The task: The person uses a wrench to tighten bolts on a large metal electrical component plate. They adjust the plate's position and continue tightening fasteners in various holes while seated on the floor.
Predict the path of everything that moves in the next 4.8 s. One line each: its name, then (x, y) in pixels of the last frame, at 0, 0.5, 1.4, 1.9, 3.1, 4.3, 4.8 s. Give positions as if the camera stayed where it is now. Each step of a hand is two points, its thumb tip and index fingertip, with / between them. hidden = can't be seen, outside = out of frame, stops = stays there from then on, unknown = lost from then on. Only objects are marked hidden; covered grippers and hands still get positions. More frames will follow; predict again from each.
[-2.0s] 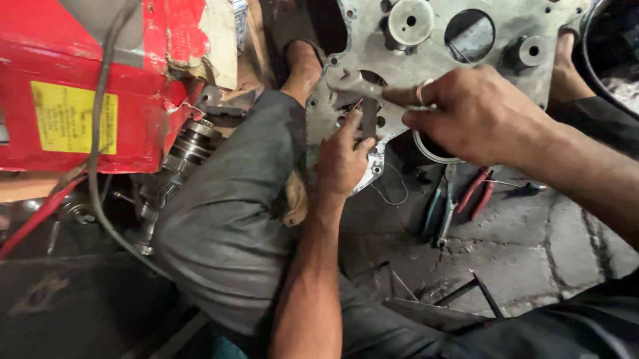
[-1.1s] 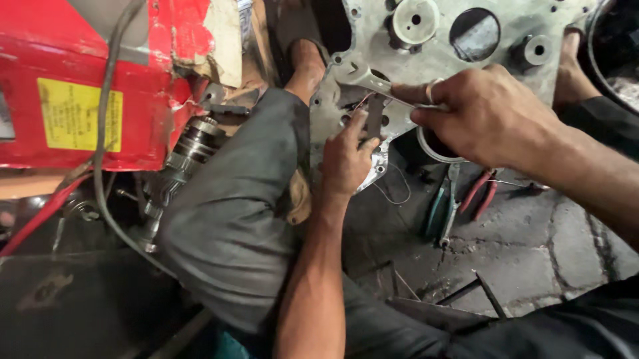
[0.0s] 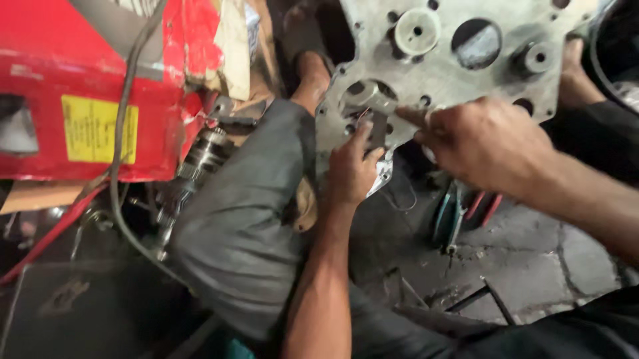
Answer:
silver open-end wrench: (396, 111) (399, 115) (410, 117) (408, 119) (409, 96) (440, 89) (450, 67)
flat dark metal scraper blade: (378, 131) (376, 134) (380, 134) (380, 136) (385, 124) (389, 122) (390, 120)
left hand: (382, 145)/(370, 117) (381, 152)/(371, 127) (383, 152)/(376, 126) (385, 151)/(376, 124) (387, 149)/(376, 117) (386, 149)/(379, 117) (389, 148)/(383, 120)
right hand: (426, 131)/(423, 120) (419, 143)/(421, 129) (430, 144)/(413, 112) (431, 145)/(414, 112) (433, 129)/(419, 96) (446, 113)/(435, 84) (462, 110)/(478, 112)

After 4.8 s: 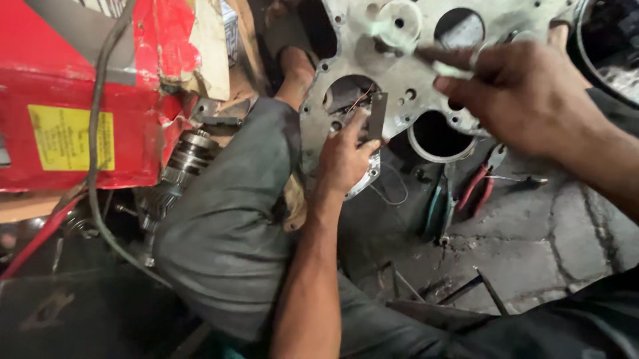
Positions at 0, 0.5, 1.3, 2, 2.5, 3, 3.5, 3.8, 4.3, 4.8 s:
silver open-end wrench: (431, 60) (397, 110) (395, 118) (404, 114) (405, 115) (406, 117) (408, 111) (400, 110) (408, 95) (379, 106)
flat dark metal scraper blade: (377, 117) (370, 128) (374, 134) (378, 128) (379, 129) (377, 130) (378, 126) (369, 127) (374, 125) (359, 131)
left hand: (378, 144)/(370, 117) (378, 147)/(372, 118) (380, 148)/(373, 119) (377, 148)/(371, 124) (380, 147)/(375, 124) (379, 147)/(373, 123) (376, 148)/(366, 118) (376, 145)/(363, 116) (375, 150)/(364, 122) (369, 148)/(359, 127)
right hand: (445, 103)/(462, 104) (428, 130)/(420, 110) (419, 129)/(423, 122) (429, 136)/(446, 146) (430, 137)/(431, 137) (424, 135)/(444, 145) (426, 132)/(426, 122) (426, 136)/(413, 113) (426, 127)/(418, 109) (405, 135)/(383, 104)

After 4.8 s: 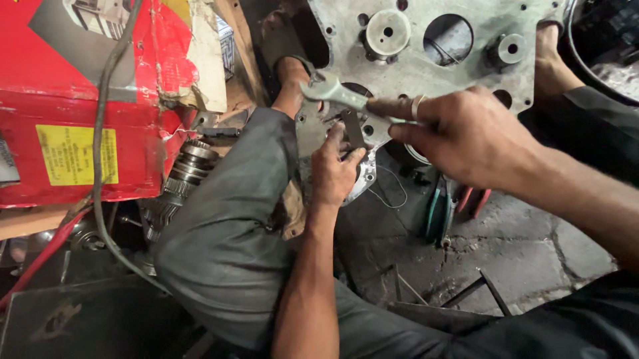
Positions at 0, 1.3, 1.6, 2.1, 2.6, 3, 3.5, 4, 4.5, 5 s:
silver open-end wrench: (367, 106) (360, 122) (361, 122) (362, 122) (355, 129) (352, 154) (353, 153) (355, 150) stops
flat dark metal scraper blade: (353, 131) (353, 138) (350, 140) (354, 142) (351, 156) (339, 163) (345, 160) (351, 158) stops
left hand: (364, 148)/(353, 127) (360, 149)/(345, 130) (360, 150)/(346, 130) (366, 158)/(343, 132) (365, 164)/(348, 154) (356, 160)/(345, 154) (360, 162)/(345, 161) (362, 161)/(350, 162) stops
right hand: (394, 133)/(372, 103) (379, 135)/(361, 113) (389, 137)/(398, 133) (385, 147)/(365, 117) (383, 154)/(359, 124) (384, 168)/(383, 159) (374, 165)/(396, 167) (385, 166)/(382, 155) (381, 171)/(395, 168) (388, 172)/(388, 161)

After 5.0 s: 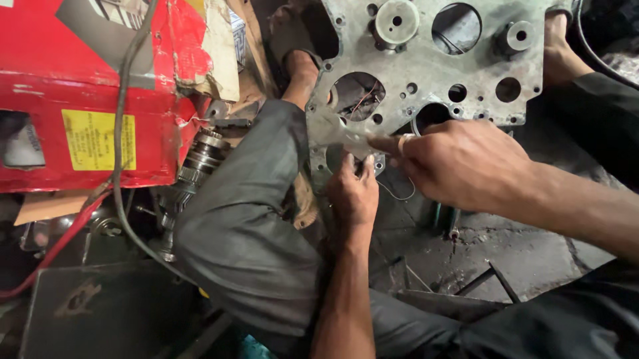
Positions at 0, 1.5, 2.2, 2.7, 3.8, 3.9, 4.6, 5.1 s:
silver open-end wrench: (368, 143) (371, 143) (374, 143) (376, 140) (378, 139) (377, 139) (376, 135) (377, 133)
right hand: (397, 166)/(397, 155) (397, 165)/(421, 172) (404, 165)/(405, 151) (404, 165)/(417, 161) (405, 164)/(403, 148) (405, 164)/(412, 153) stops

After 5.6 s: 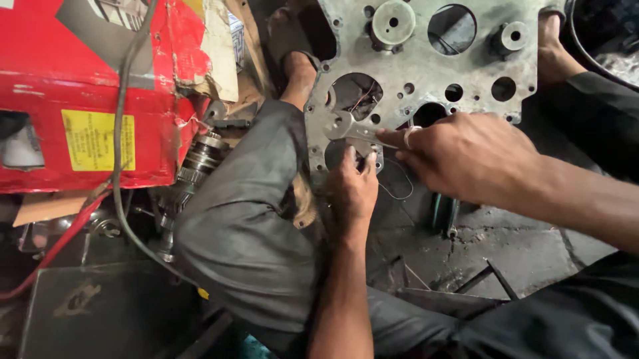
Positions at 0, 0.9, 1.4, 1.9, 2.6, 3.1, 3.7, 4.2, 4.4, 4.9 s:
silver open-end wrench: (375, 136) (376, 131) (377, 134) (378, 136) (382, 131) (380, 141) (388, 129) stops
left hand: (371, 155)/(355, 151) (376, 154)/(359, 144) (376, 155)/(363, 145) (381, 153)/(366, 143) (381, 155)/(366, 147) (381, 157)/(368, 144) (379, 156)/(363, 139) (379, 157)/(361, 137) (378, 157)/(361, 138) (382, 157)/(367, 141)
right hand: (396, 155)/(402, 148) (395, 152)/(402, 146) (410, 157)/(405, 143) (409, 154)/(413, 146) (413, 151)/(403, 136) (406, 159)/(407, 147) (416, 161)/(392, 129) (417, 159)/(401, 136) (420, 156)/(402, 134) (419, 153)/(418, 142)

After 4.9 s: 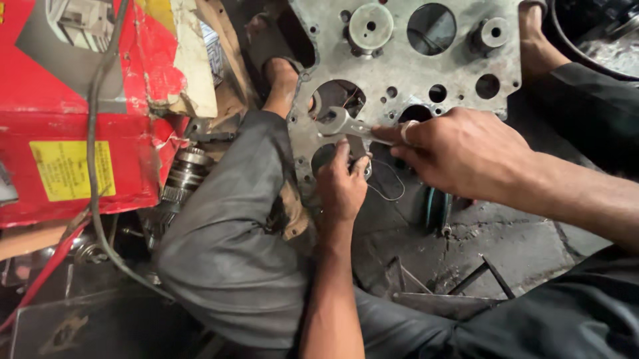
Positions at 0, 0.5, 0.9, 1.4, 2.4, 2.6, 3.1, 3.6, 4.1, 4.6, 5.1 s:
silver open-end wrench: (371, 134) (372, 136) (375, 133) (374, 137) (364, 138) (367, 146) (371, 142) (373, 140) (371, 134) stops
right hand: (399, 154)/(399, 142) (398, 155)/(397, 144) (397, 151)/(389, 138) (399, 156)/(398, 146) (395, 160)/(401, 149) (397, 163)/(409, 159) (400, 161)/(378, 134) (402, 163)/(389, 142) (398, 161)/(395, 149) (396, 162)/(402, 152) (398, 157)/(399, 147)

